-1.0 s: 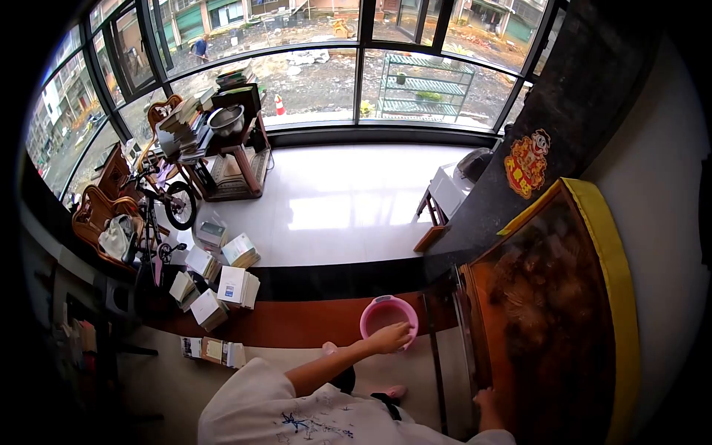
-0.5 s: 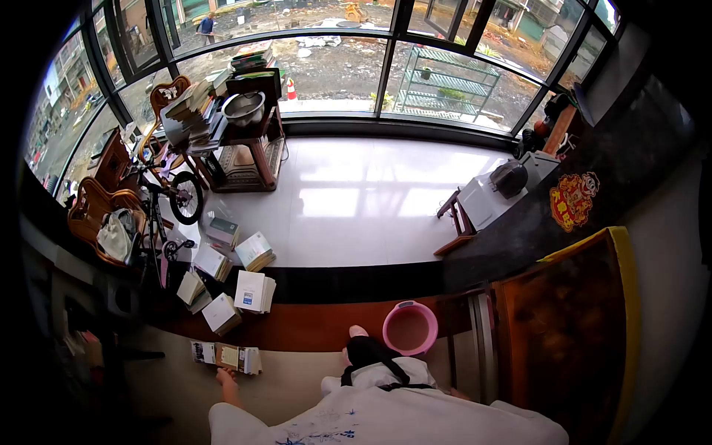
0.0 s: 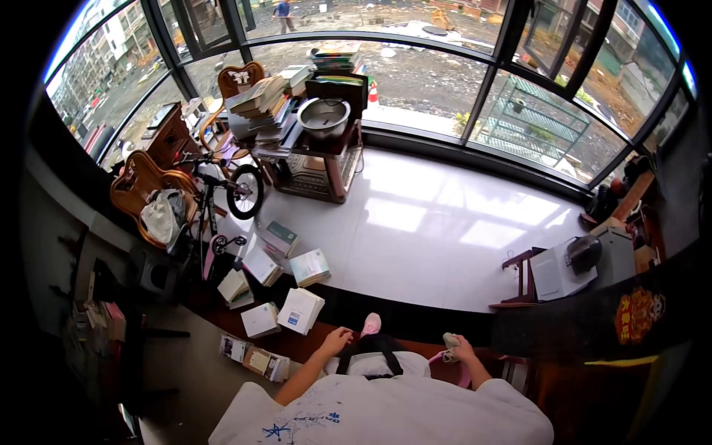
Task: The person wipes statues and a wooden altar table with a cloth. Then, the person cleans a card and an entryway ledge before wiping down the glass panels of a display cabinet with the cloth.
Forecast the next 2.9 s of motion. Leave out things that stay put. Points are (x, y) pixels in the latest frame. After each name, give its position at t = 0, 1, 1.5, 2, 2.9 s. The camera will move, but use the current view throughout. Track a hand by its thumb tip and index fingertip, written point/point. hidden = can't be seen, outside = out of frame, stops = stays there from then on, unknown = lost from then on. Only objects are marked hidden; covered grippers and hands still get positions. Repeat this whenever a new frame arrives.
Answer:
beige cleaning cloth: (449, 346) (425, 192) (350, 123) (366, 161) (463, 270)
left hand: (351, 335)/(352, 334) (338, 170)/(343, 175) (346, 115)/(341, 123) (361, 157)/(359, 163) (491, 279)/(484, 286)
right hand: (455, 346)/(453, 333) (430, 184)/(426, 191) (353, 111)/(349, 118) (357, 148)/(361, 163) (440, 264)/(433, 273)

